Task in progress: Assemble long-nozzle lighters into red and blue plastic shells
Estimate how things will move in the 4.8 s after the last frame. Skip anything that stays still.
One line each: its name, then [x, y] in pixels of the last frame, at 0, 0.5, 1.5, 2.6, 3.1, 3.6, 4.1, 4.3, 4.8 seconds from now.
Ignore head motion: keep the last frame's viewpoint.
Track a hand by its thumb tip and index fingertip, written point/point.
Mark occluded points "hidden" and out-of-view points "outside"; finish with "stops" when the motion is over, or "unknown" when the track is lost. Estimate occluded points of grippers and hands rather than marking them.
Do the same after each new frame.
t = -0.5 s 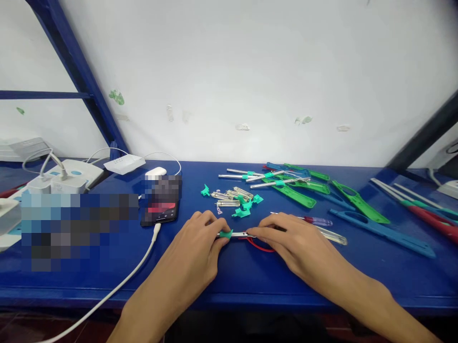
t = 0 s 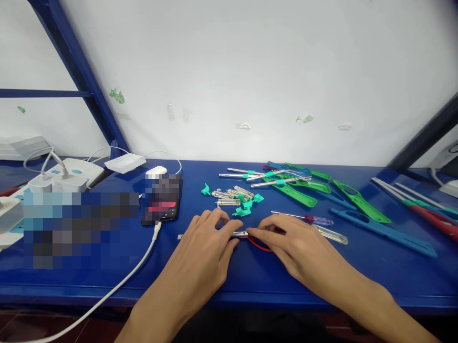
red plastic lighter shell half: [266, 241] [271, 240] [283, 254] [286, 253] [286, 252] [288, 251] [288, 252] [287, 253] [293, 254]
metal nozzle with teal collar and wired igniter: [223, 234] [225, 235] [226, 240] [224, 244] [223, 244] [225, 245] [223, 248] [223, 248] [223, 256]
left hand: [230, 236]/[242, 230] [223, 235]/[243, 239] [242, 248]/[258, 247] [241, 250]/[256, 250] [243, 246]/[261, 250] [248, 244]/[267, 246] [245, 246]/[265, 250] [250, 245]/[266, 249] [247, 255]/[263, 253]
right hand: [268, 238]/[245, 234] [271, 236]/[258, 231] [296, 246]/[285, 241] [305, 244]/[293, 243] [307, 243]/[291, 240] [307, 243]/[290, 238] [309, 249]/[289, 244] [304, 251]/[288, 246] [307, 236]/[294, 237]

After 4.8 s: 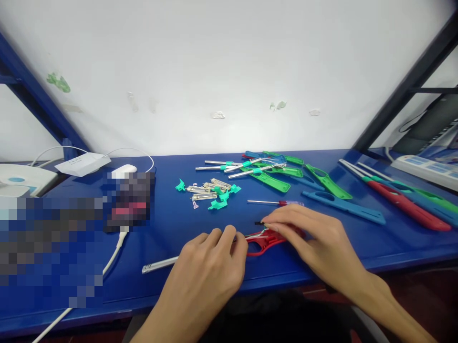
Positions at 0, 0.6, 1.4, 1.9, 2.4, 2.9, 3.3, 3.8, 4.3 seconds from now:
metal nozzle with teal collar and wired igniter: [195, 254] [194, 253] [198, 243] [198, 242] [200, 239] stops
left hand: [220, 249]/[237, 244] [218, 245]/[239, 240] [218, 243]/[236, 238] [225, 238]/[235, 239] [224, 267]/[241, 242] [234, 261]/[247, 239] [238, 259]/[248, 236] [234, 263]/[249, 239] [234, 261]/[250, 237]
right hand: [276, 222]/[264, 225] [274, 227]/[264, 234] [275, 230]/[264, 230] [276, 235]/[264, 238] [280, 236]/[263, 239] [280, 235]/[264, 239] [284, 235]/[263, 240] [280, 231]/[265, 234] [282, 231]/[267, 234]

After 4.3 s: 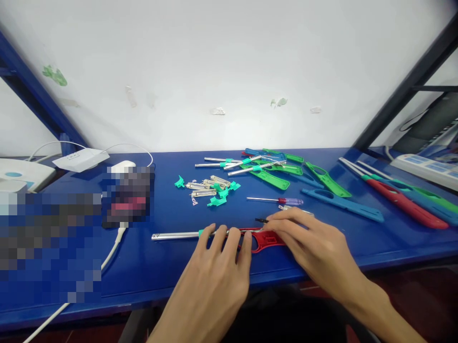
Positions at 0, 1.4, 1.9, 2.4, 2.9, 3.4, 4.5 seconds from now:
left hand: [233, 257]/[249, 234] [240, 258]/[249, 234] [232, 260]/[248, 234] [228, 261]/[249, 236] [231, 259]/[250, 237] [231, 258]/[248, 238] [220, 263]/[243, 233]
right hand: [280, 227]/[266, 230] [272, 237]/[270, 245] [268, 235]/[263, 231] [279, 233]/[264, 240] [298, 242]/[259, 241] [289, 238]/[257, 245] [284, 239]/[260, 230]

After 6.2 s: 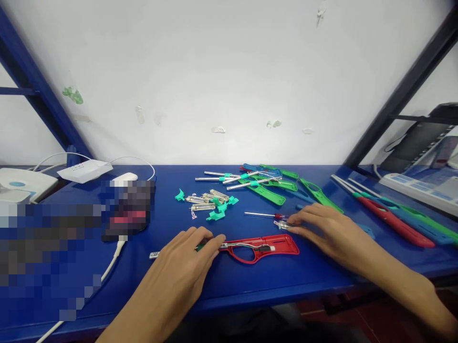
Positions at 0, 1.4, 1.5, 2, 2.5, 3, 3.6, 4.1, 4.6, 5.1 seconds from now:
left hand: [203, 251]/[223, 239] [232, 239]/[242, 245] [234, 238]/[243, 244] [236, 238]/[245, 245] [249, 248]/[259, 251] [245, 256]/[256, 252] [240, 251]/[254, 253] [237, 247]/[251, 254] [230, 261]/[255, 255] [230, 240]/[237, 243]
right hand: [291, 228]/[287, 227] [273, 241]/[263, 244] [278, 241]/[263, 244] [290, 248]/[265, 246] [288, 257]/[263, 245] [312, 278]/[264, 251] [309, 280]/[264, 251] [295, 276]/[260, 248] [283, 249]/[257, 242] [263, 241]/[255, 244]

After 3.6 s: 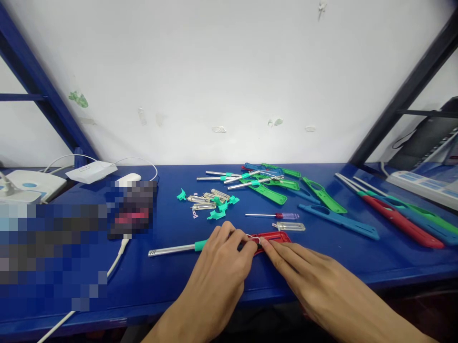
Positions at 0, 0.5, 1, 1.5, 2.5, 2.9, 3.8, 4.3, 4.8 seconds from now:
metal nozzle with teal collar and wired igniter: [198, 246] [197, 245] [198, 248] [198, 241] [200, 236] [200, 236] [196, 245] [192, 254] [192, 252]
clear plastic gas tank: [289, 227] [289, 227] [289, 227] hidden hidden hidden [287, 228] [272, 238] [272, 234]
left hand: [240, 250]/[254, 252] [237, 246]/[251, 253] [230, 260]/[255, 254] [230, 239]/[237, 242] [224, 238]/[235, 243] [222, 240]/[236, 243] [236, 239]/[246, 242] stops
right hand: [309, 279]/[263, 250] [295, 275]/[259, 247] [282, 249]/[257, 241] [263, 240]/[255, 243] [260, 238]/[253, 234] [259, 239]/[253, 236] [282, 228]/[282, 226] [267, 240]/[262, 238] [268, 223]/[274, 242]

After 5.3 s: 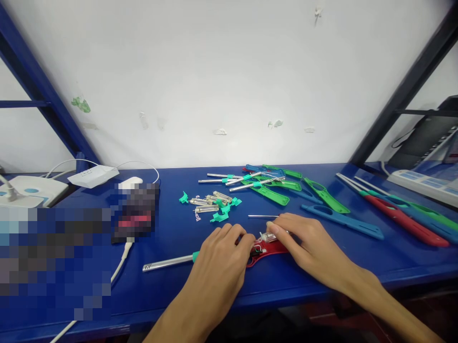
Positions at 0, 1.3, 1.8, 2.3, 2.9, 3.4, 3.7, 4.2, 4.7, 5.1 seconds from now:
metal nozzle with teal collar and wired igniter: [196, 256] [194, 260] [193, 261] [193, 262] [194, 261] [194, 265] [194, 266] [192, 270] stops
left hand: [242, 243]/[253, 245] [243, 244]/[252, 244] [244, 242]/[250, 246] [244, 242]/[250, 247] [245, 241]/[250, 245] [243, 245]/[251, 249] [244, 245]/[251, 250] [245, 246]/[254, 248] [250, 247]/[255, 255] [254, 249]/[255, 251]
right hand: [271, 225]/[275, 244] [270, 228]/[270, 242] [269, 232]/[263, 234] [271, 235]/[263, 235] [272, 234]/[264, 234] [270, 239]/[264, 237] [270, 240]/[263, 238] [268, 238]/[262, 240] [269, 238]/[262, 241] [271, 237]/[260, 235]

